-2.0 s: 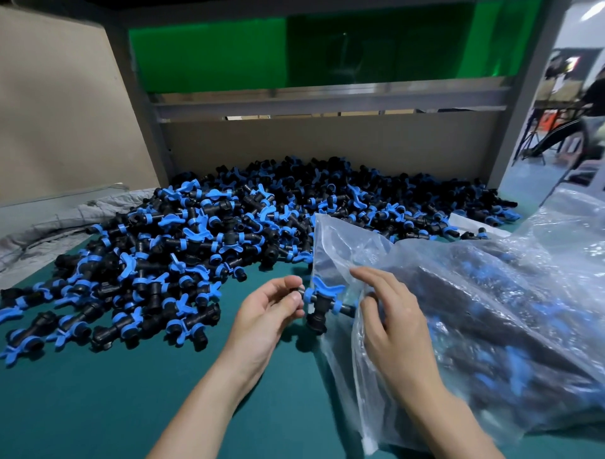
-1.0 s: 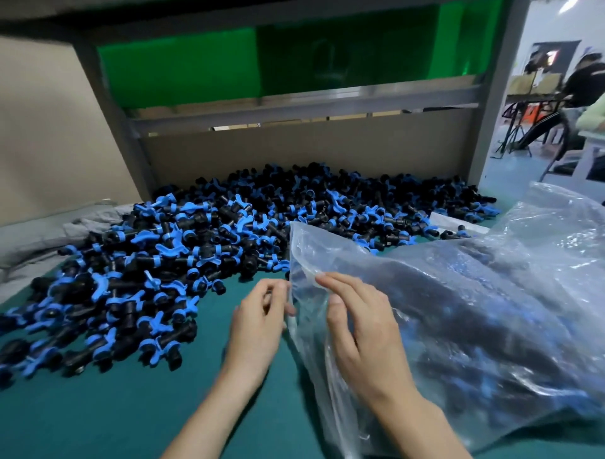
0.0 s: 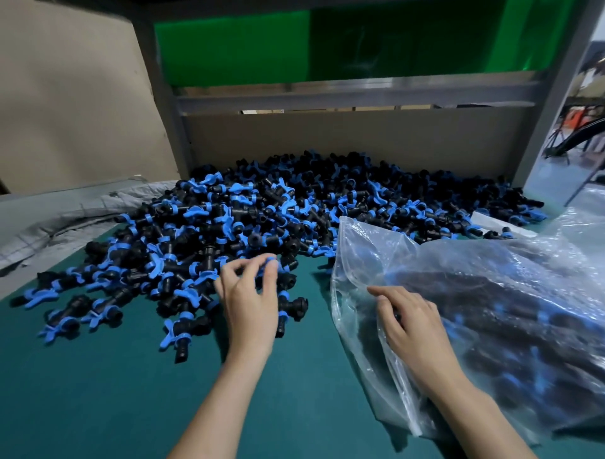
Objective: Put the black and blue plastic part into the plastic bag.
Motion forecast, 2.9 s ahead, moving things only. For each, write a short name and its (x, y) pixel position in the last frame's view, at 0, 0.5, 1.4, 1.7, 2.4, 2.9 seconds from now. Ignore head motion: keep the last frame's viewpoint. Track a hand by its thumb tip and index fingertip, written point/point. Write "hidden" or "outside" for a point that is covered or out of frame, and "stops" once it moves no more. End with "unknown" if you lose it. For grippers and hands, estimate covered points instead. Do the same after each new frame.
black and blue plastic valve: (262, 270) (261, 256) (319, 273) (319, 273) (245, 263) (249, 260)
left hand: (273, 262)/(274, 258) (259, 267)/(269, 261) (290, 275)/(299, 269) (289, 273)/(298, 267) (267, 276)/(272, 265) (262, 279)/(267, 273)

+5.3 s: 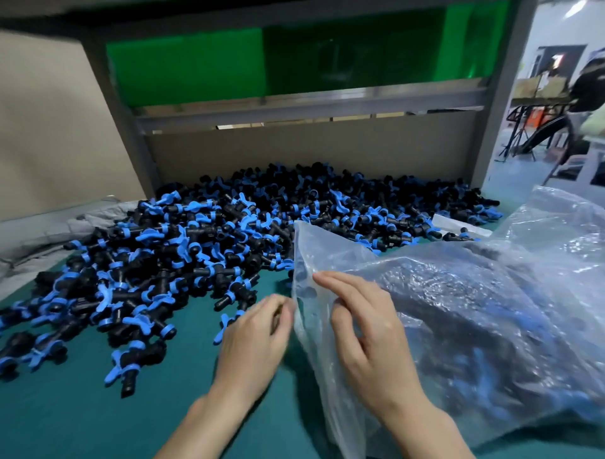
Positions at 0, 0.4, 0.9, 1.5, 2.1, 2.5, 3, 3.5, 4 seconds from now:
clear plastic zip bag: (449, 336) (427, 340) (421, 338) (427, 341) (425, 341) (429, 340) (425, 338) (421, 341) (419, 338)
black and blue plastic valve: (227, 326) (200, 360) (194, 382) (216, 390) (207, 367) (236, 334) (231, 290) (220, 287) (211, 282)
left hand: (310, 296)/(307, 304) (191, 349)/(191, 340) (185, 358)/(217, 336) (199, 368)/(234, 362) (201, 353)/(218, 337) (225, 323)/(230, 319) (218, 292)/(220, 282) (207, 296)/(204, 284) (203, 298)/(199, 285)
right hand: (339, 301)/(314, 273) (360, 342)/(306, 311) (345, 355)/(310, 363) (350, 328)/(338, 340) stops

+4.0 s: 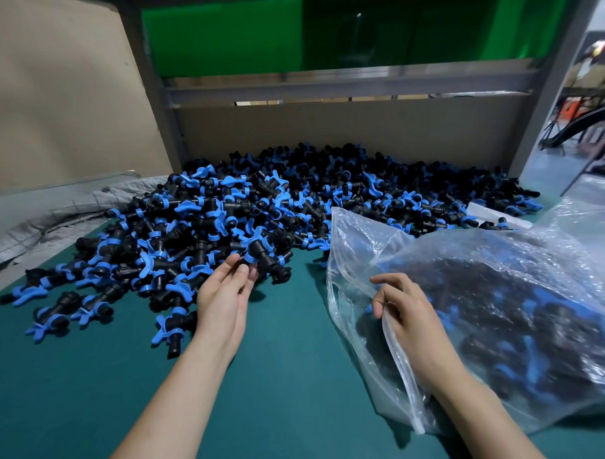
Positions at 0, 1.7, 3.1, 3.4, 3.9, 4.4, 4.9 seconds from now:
clear plastic zip bag: (468, 322) (466, 323) (530, 321) (521, 323) (504, 323) (493, 321) (487, 323)
black and blue plastic valve: (261, 254) (295, 265) hidden hidden hidden hidden hidden
black and blue plastic valve: (272, 268) (272, 268) (272, 268) (272, 268) (283, 270) (291, 258) (291, 267)
left hand: (245, 270)/(242, 257) (272, 268)/(273, 261) unknown
right hand: (394, 309)/(382, 319) (392, 308)/(381, 320) (400, 297)/(408, 300) (401, 302)/(382, 304) (388, 307)/(378, 318) stops

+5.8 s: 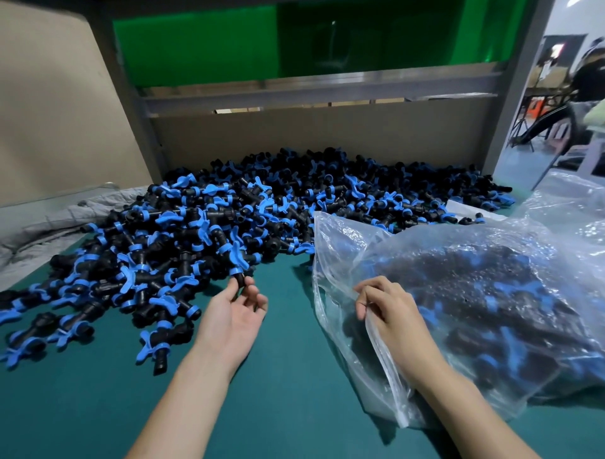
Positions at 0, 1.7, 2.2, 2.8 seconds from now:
clear plastic zip bag: (458, 317) (488, 312) (471, 315) (456, 315)
black and blue plastic valve: hidden (255, 257) (239, 261) (237, 249)
left hand: (240, 279)/(250, 278) (307, 285)/(316, 278) (227, 264)/(219, 255) (241, 268)/(248, 268)
right hand: (375, 308)/(366, 321) (378, 298)/(368, 303) (379, 309)/(371, 314) (380, 312)/(370, 315)

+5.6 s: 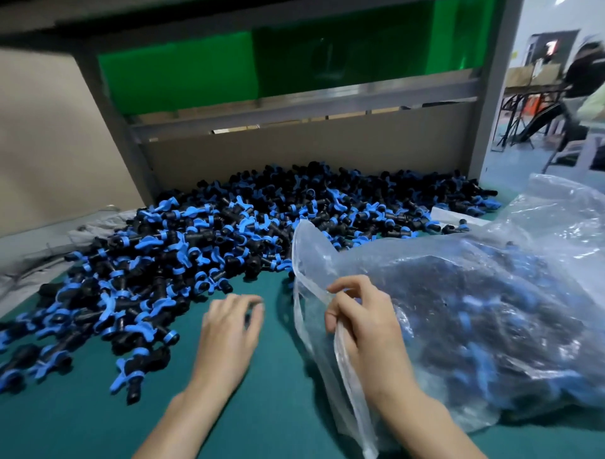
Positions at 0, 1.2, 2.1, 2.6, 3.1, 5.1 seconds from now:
clear plastic zip bag: (444, 326) (441, 326) (434, 330) (432, 330) (432, 329) (445, 327)
black and blue plastic valve: hidden (233, 279) (258, 279) (221, 267) (217, 266) hidden
left hand: (261, 307)/(263, 303) (213, 283)/(214, 279) (234, 283)/(239, 277) (223, 287)/(232, 285) (237, 285)/(230, 284) (285, 301)/(297, 299)
right hand: (349, 320)/(334, 326) (357, 326)/(343, 334) (355, 326)/(342, 338) (354, 329)/(340, 337) (356, 327)/(342, 337) (342, 319)/(335, 325)

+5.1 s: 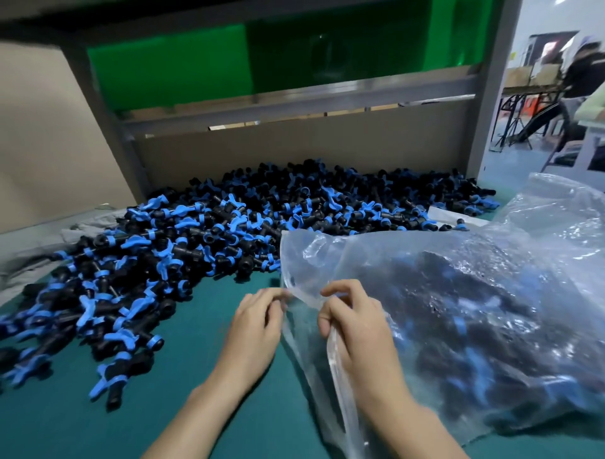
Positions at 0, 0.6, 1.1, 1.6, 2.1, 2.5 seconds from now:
clear plastic zip bag: (440, 331) (432, 329) (434, 329) (424, 331) stops
black and blue plastic valve: (238, 267) (247, 271) (249, 275) (214, 265) (232, 269) (237, 270)
left hand: (275, 302)/(287, 300) (261, 267)/(244, 276) (239, 279)/(231, 278) (209, 285)/(226, 290) (240, 288)/(246, 291) (243, 289)/(249, 290)
right hand: (332, 322)/(324, 329) (341, 323)/(337, 333) stops

